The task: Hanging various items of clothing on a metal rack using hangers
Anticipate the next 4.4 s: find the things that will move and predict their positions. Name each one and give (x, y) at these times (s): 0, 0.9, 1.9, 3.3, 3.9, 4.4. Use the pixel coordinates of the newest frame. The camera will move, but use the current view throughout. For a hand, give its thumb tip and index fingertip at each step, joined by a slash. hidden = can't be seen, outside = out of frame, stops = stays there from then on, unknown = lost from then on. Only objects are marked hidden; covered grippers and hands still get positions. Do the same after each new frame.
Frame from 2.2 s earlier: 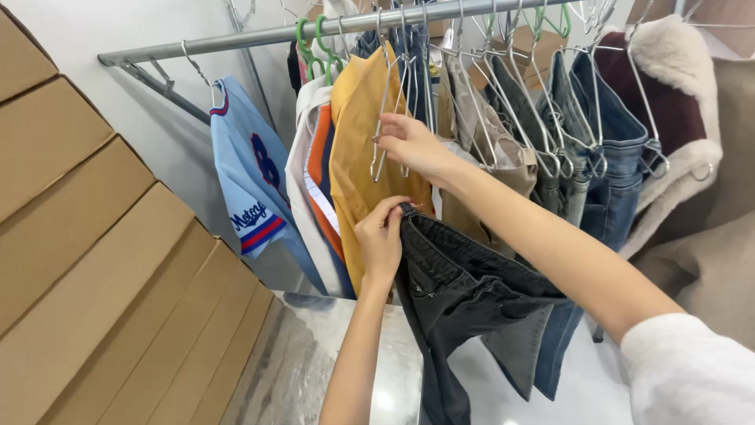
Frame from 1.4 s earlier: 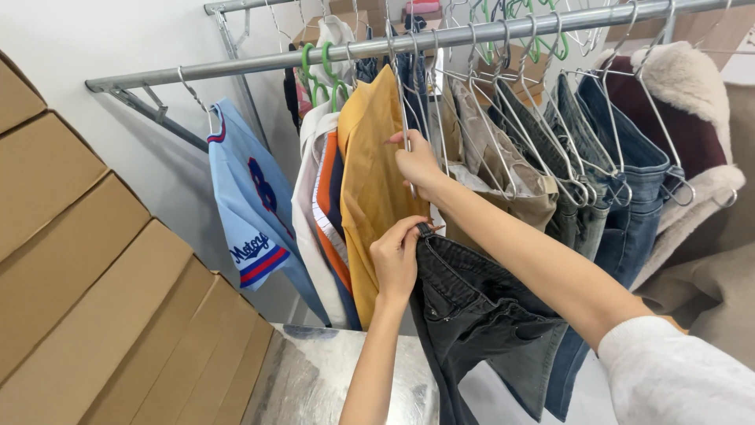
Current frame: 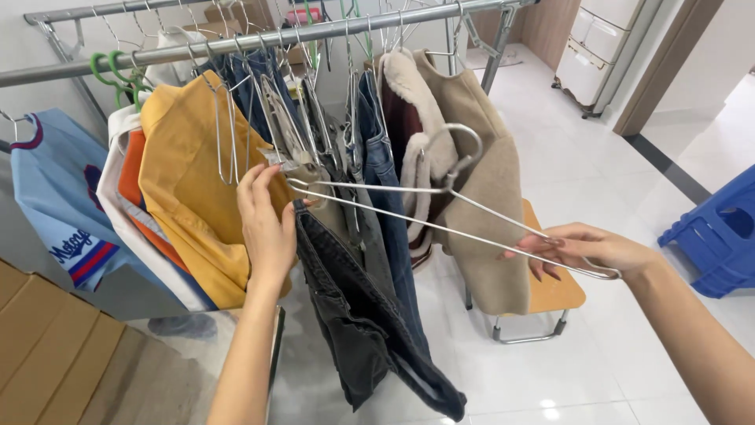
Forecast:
black jeans: (360, 325) (370, 355) (406, 332) (374, 311) (363, 312) (370, 316)
silver wire hanger: (448, 207) (512, 250) (519, 241) (445, 194) (404, 182) (370, 158)
left hand: (286, 206)/(276, 170) (317, 231)/(340, 241) (375, 255)/(377, 256) (256, 177)/(288, 176) (200, 181)/(234, 181) (178, 178)/(207, 178)
right hand: (555, 242)/(516, 246) (602, 269)/(573, 285) (564, 193)/(544, 216) (469, 303)/(474, 255) (486, 315)/(482, 317) (546, 300)/(529, 301)

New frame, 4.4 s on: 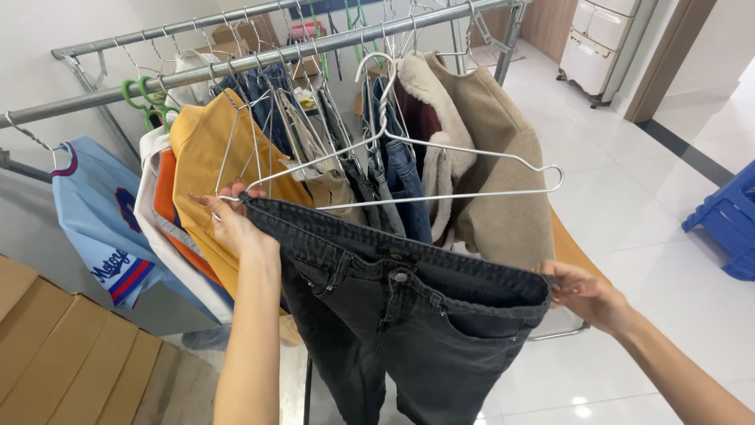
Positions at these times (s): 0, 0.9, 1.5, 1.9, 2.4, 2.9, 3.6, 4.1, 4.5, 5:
black jeans: (395, 319) (417, 307) (432, 332) (444, 345) (453, 350) (400, 333) (371, 310) (367, 292) (354, 265) (335, 239)
silver wire hanger: (383, 163) (407, 190) (408, 209) (428, 226) (425, 251) (355, 229) (319, 207) (325, 205) (314, 145) (289, 118)
left hand: (200, 195)/(227, 194) (209, 205)/(243, 207) (238, 216)/(257, 220) (260, 216)/(283, 217) (305, 213)/(322, 222) (316, 196)/(319, 186) (326, 165)/(293, 145) (277, 159)/(279, 158) (273, 164)/(274, 162) (282, 157)/(283, 156)
right hand: (574, 293)/(555, 295) (620, 251)/(609, 203) (603, 271)/(563, 255) (619, 285)/(570, 280) (501, 313)/(473, 288) (390, 276)/(376, 252) (369, 263)/(356, 241) (360, 243)/(346, 228) (346, 192)/(335, 173) (307, 147)/(295, 130)

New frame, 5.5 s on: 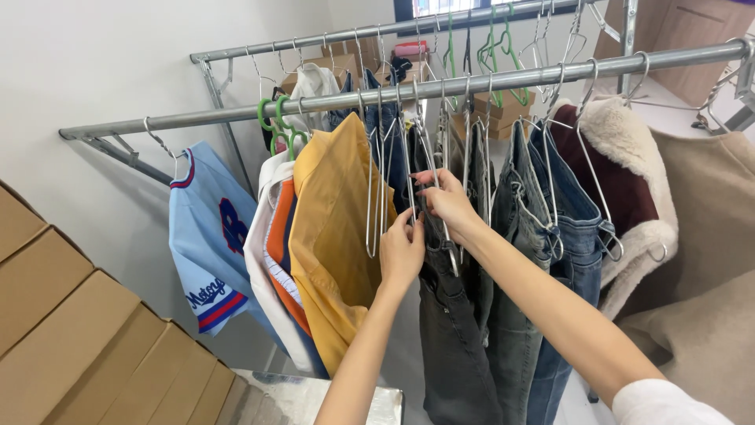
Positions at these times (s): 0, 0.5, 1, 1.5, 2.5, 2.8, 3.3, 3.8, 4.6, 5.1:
black jeans: (451, 319) (445, 321) (439, 330) (437, 356) (485, 336) stops
left hand: (418, 222)/(414, 210) (416, 218)/(412, 209) (422, 229)/(414, 215) (420, 269)/(411, 244) outside outside outside outside outside outside
right hand: (427, 198)/(419, 181) (427, 193)/(416, 170) (426, 192)/(418, 182) (418, 217)/(427, 199) (484, 409)/(460, 392) outside outside outside outside outside

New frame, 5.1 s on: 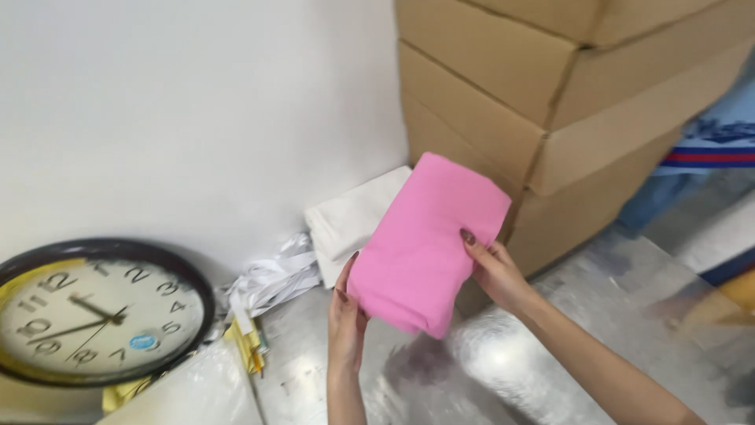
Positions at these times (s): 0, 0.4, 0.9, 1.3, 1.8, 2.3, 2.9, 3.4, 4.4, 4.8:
pink printed T-shirt: (427, 244) (690, 353) outside outside outside outside outside outside outside outside
left hand: (349, 295)/(351, 259) (637, 341)/(624, 330) outside outside outside outside outside outside outside outside
right hand: (469, 240)/(457, 231) (700, 323)/(673, 300) outside outside outside outside unknown

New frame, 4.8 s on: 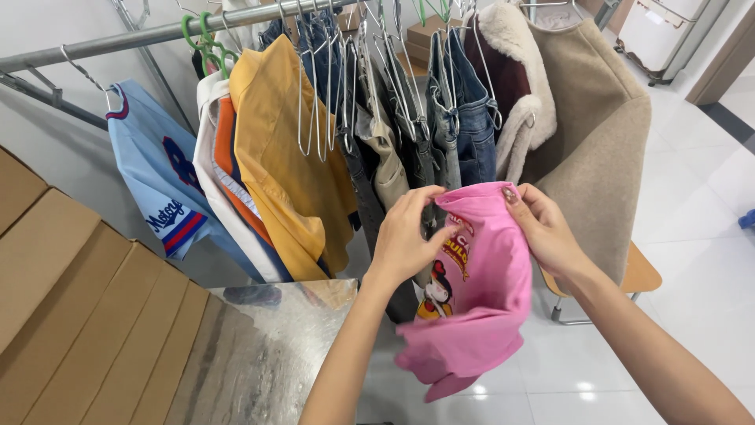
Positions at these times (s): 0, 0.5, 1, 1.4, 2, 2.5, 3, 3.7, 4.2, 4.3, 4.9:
pink printed T-shirt: (472, 283) (471, 269) (487, 285) (458, 295) (434, 273) (422, 250) (374, 230) (385, 242) (400, 251) (405, 250) (414, 254)
silver wire hanger: hidden hidden hidden hidden (402, 82) (402, 82) (404, 74) (414, 49) (536, 106) (560, 134) (530, 226)
left hand: (456, 232)/(444, 190) (463, 210)/(470, 214) (418, 270)/(423, 256) (394, 246)/(401, 240) (359, 210)/(355, 194) (355, 165)/(361, 164) (364, 137)/(369, 142) (366, 145)/(372, 149) (369, 139)/(375, 146) (368, 137)/(374, 143) (425, 158)/(420, 174)
right hand: (507, 191)/(500, 205) (485, 210)/(475, 212) (529, 186)/(535, 194) (455, 240)/(478, 250) (476, 187)/(486, 195) (467, 193)/(482, 204) (415, 108)/(420, 110) (455, 59)/(459, 85) (656, 190)/(602, 190) (704, 221)/(638, 216) (672, 280)/(678, 313)

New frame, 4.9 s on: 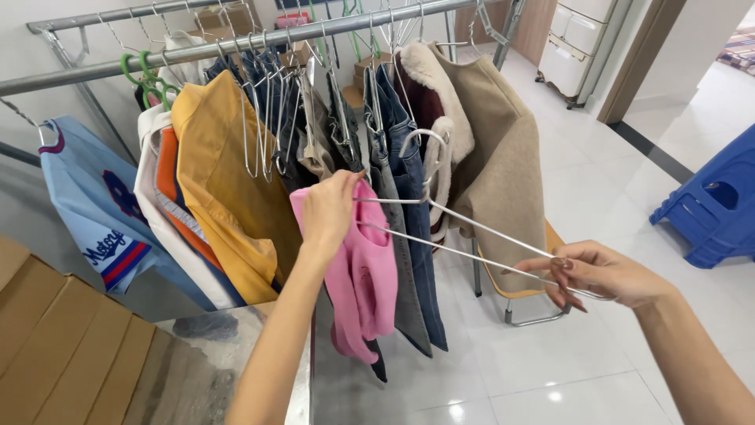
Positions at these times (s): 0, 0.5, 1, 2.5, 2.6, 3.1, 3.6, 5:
pink printed T-shirt: (354, 266) (376, 260) (342, 262) (389, 284) (388, 289) (384, 281) (402, 272) (489, 270)
silver wire hanger: (436, 224) (435, 206) (422, 186) (368, 198) (388, 202) (390, 210) (405, 202) (440, 183)
left hand: (356, 175)/(354, 190) (319, 170)/(318, 156) (311, 185)/(309, 192) (273, 222)/(271, 224) (290, 219)/(287, 223) (292, 220)/(290, 226) (245, 217)/(250, 232) (367, 147)/(339, 125)
right hand: (561, 263)/(572, 291) (560, 265)/(565, 281) (542, 218)/(510, 207) (532, 195)/(526, 211) (498, 209)/(487, 209) (494, 220)/(500, 233) (497, 218)/(488, 237) (537, 263)/(508, 251)

